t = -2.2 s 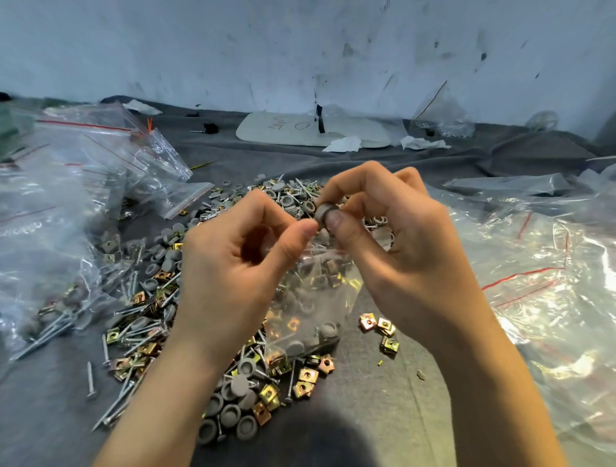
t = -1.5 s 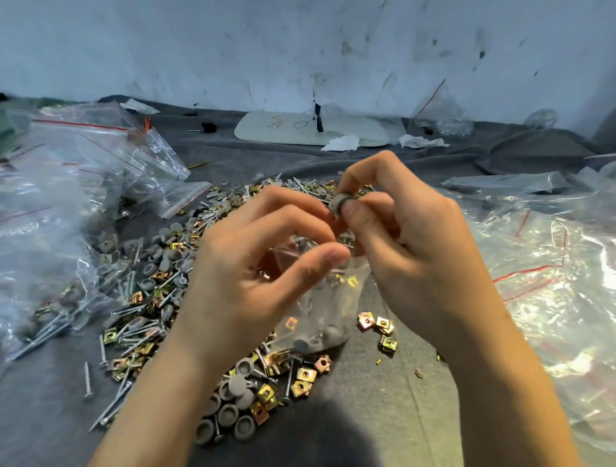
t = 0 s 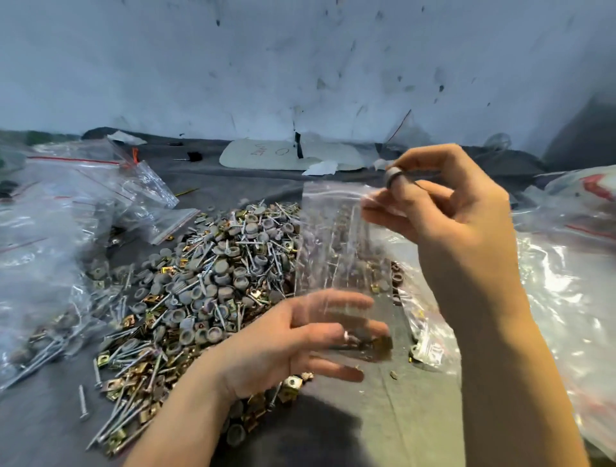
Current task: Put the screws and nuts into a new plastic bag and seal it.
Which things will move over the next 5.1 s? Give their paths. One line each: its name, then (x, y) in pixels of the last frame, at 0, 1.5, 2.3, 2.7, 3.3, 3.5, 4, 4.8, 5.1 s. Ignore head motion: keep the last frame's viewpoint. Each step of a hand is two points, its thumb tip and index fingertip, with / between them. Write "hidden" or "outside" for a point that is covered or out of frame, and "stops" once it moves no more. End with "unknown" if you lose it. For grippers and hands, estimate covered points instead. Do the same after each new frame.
clear zip bag with hardware: (342, 270) (345, 307) (323, 306) (283, 275) (272, 283) (289, 299) (271, 278) (277, 294) (282, 300)
grey plastic cap: (394, 177) (362, 226) hidden hidden hidden hidden hidden hidden hidden
grey plastic cap: hidden hidden hidden hidden (337, 233) (298, 237) hidden hidden hidden
grey plastic cap: hidden hidden hidden hidden hidden hidden hidden (304, 215) (296, 240)
left hand: (363, 330)/(375, 306) (330, 275)/(342, 253) (316, 264)/(321, 256) (270, 232)/(273, 228) (282, 243)/(281, 246) (294, 248)/(295, 247) (260, 232)/(264, 234) (282, 246)/(286, 250) (287, 251)/(296, 252)
right hand: (389, 179)/(391, 177) (360, 225)/(360, 227) (368, 212)/(351, 206) (340, 282)/(336, 279) (332, 228)/(344, 227) (298, 232)/(297, 228) (282, 309)/(298, 313) (300, 212)/(306, 202) (298, 239)/(293, 230)

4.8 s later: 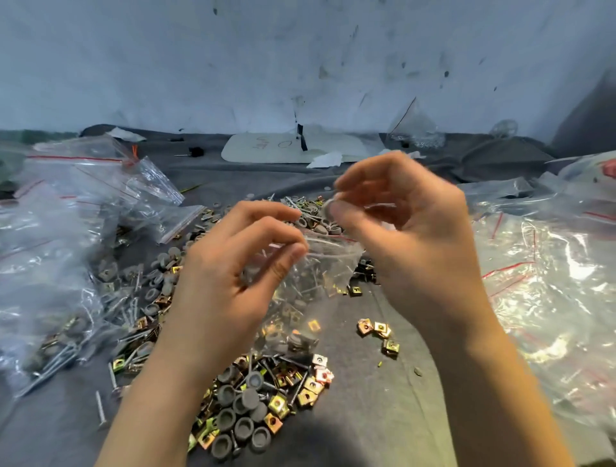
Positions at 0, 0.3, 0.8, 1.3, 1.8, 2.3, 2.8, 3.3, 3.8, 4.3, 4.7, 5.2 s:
clear zip bag with hardware: (303, 294) (310, 300) (312, 296) (323, 293) (325, 296) (327, 295) (327, 302) (325, 306) (326, 305) (324, 299) (312, 295) (333, 271)
grey plastic cap: (330, 209) (320, 236) hidden hidden hidden hidden hidden hidden hidden hidden hidden hidden
left hand: (307, 243)/(309, 247) (314, 248)/(321, 249) (307, 244)/(312, 248) (302, 255)/(308, 196) (302, 259)/(300, 185) (302, 255)/(300, 258) (313, 260)/(312, 265) (317, 264)/(317, 265) (326, 256)/(321, 265) (308, 264)/(311, 268) (299, 251)/(305, 254) (334, 313)/(338, 261)
right hand: (325, 207)/(333, 195) (321, 234)/(317, 226) (337, 215)/(333, 233) (358, 257)/(357, 220) (341, 264)/(338, 250) (333, 258)/(336, 258) (318, 262)/(323, 264) (317, 268)/(320, 270) (326, 266)/(334, 268) (342, 257)/(358, 261) (343, 248)/(371, 265) (325, 293)/(328, 302)

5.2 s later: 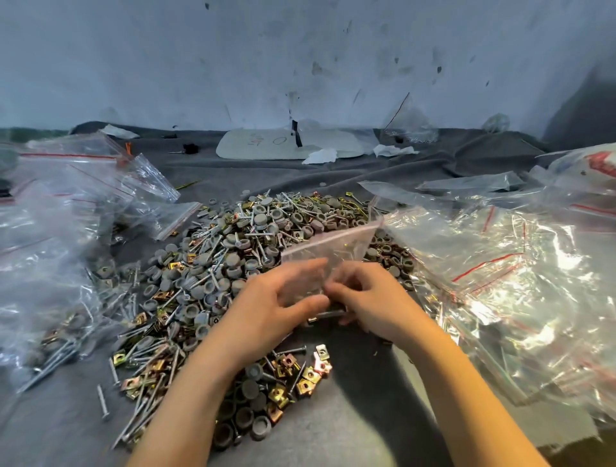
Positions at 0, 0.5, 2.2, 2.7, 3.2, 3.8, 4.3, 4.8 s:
clear zip bag with hardware: (329, 265) (317, 231) hidden hidden hidden hidden hidden hidden
clear zip bag with red strip: hidden hidden (442, 207) (402, 238) (358, 272) (342, 336) (378, 354) (406, 437)
left hand: (330, 305)/(334, 254) (317, 293)/(309, 240) (383, 281)/(368, 238) (349, 293)/(349, 263) (298, 267)/(291, 248) (326, 352)/(309, 313) (405, 426)/(375, 369) (380, 443)/(423, 394)
right hand: (322, 286)/(325, 295) (325, 278)/(316, 267) (440, 210)/(427, 202) unknown

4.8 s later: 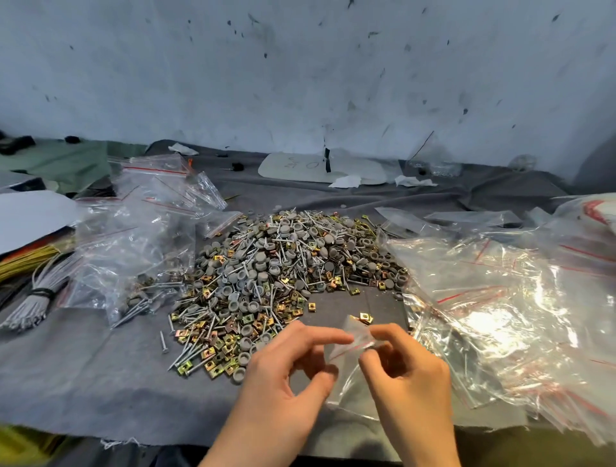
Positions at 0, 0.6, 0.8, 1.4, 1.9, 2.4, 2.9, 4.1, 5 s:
clear zip bag with red strip: (354, 371) (355, 394) (336, 384) (348, 333) (362, 372) (331, 388) (335, 383) (338, 383) (326, 380)
silver screw: hidden hidden hidden hidden (331, 264) (327, 317) (322, 380) hidden (308, 413)
silver screw: hidden hidden hidden hidden hidden hidden hidden (331, 302) (328, 445)
left hand: (336, 368)/(361, 335) (326, 348)/(312, 372) (313, 317)/(323, 336) (312, 318)/(319, 320) (317, 321)/(325, 325) (312, 316)/(320, 322) (313, 314)/(319, 323) (320, 318)/(322, 328) (312, 310)/(319, 316)
right hand: (359, 352)/(351, 343) (364, 334)/(365, 361) (362, 303)/(349, 299) (345, 279)/(348, 281) (343, 262)/(335, 258) (336, 314)/(328, 315) (338, 283)/(325, 281) (346, 295)/(341, 293) (321, 286)/(316, 280)

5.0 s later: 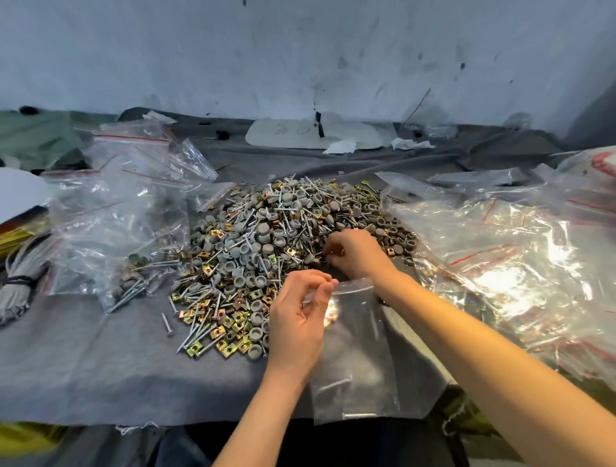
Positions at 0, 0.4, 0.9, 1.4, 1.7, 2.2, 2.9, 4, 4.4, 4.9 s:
silver screw: (334, 384) (337, 406) hidden hidden hidden hidden hidden hidden hidden hidden
silver screw: hidden hidden hidden (349, 342) (358, 369) (355, 370) (357, 371) hidden hidden hidden
left hand: (329, 279)/(336, 285) (325, 280)/(331, 288) (327, 278)/(332, 287) (312, 277)/(322, 284) (302, 275)/(312, 284) (298, 276)/(310, 282) (309, 283)/(319, 280) (308, 282)/(313, 274) (310, 283)/(317, 286) (309, 280)/(321, 282)
right hand: (329, 255)/(323, 249) (330, 256)/(328, 249) (348, 272)/(342, 271) (324, 257)/(313, 258) (306, 276)/(298, 269) (298, 276)/(295, 270) (321, 228)/(302, 216) (287, 263)/(281, 265) (280, 269)/(279, 271) (330, 240)/(332, 240)

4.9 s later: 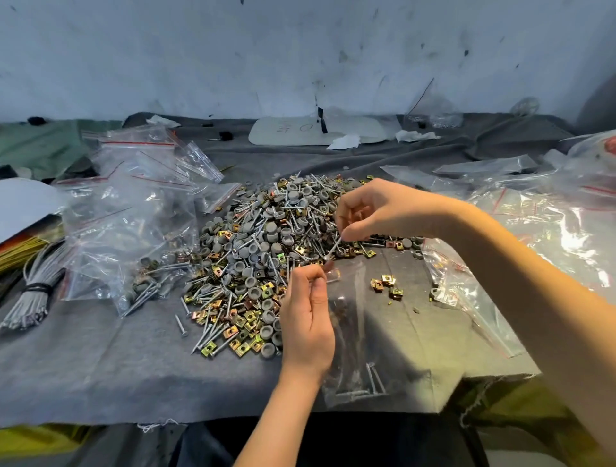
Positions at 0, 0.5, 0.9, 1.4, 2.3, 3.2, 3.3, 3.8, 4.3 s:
silver screw: (334, 248) (373, 362) (373, 373) hidden hidden hidden hidden hidden hidden
silver screw: hidden hidden hidden hidden (348, 330) (371, 370) stops
square brass cage nut: hidden hidden hidden hidden hidden (358, 267) (346, 275) (341, 277) (338, 275)
left hand: (318, 278)/(330, 279) (317, 279)/(328, 281) (327, 282)/(337, 286) (322, 285)/(333, 283) (330, 283)/(340, 276) (341, 288)/(348, 275) (347, 288)/(348, 267) (340, 286)/(339, 278) (337, 282)/(336, 281)
right hand: (338, 237)/(340, 237) (316, 243)/(310, 246) (303, 257)/(302, 260) (291, 267)/(303, 258) (351, 238)/(357, 246) (357, 271)/(354, 264) (346, 281)/(341, 274) (347, 284)/(339, 272) (342, 285)/(336, 272)

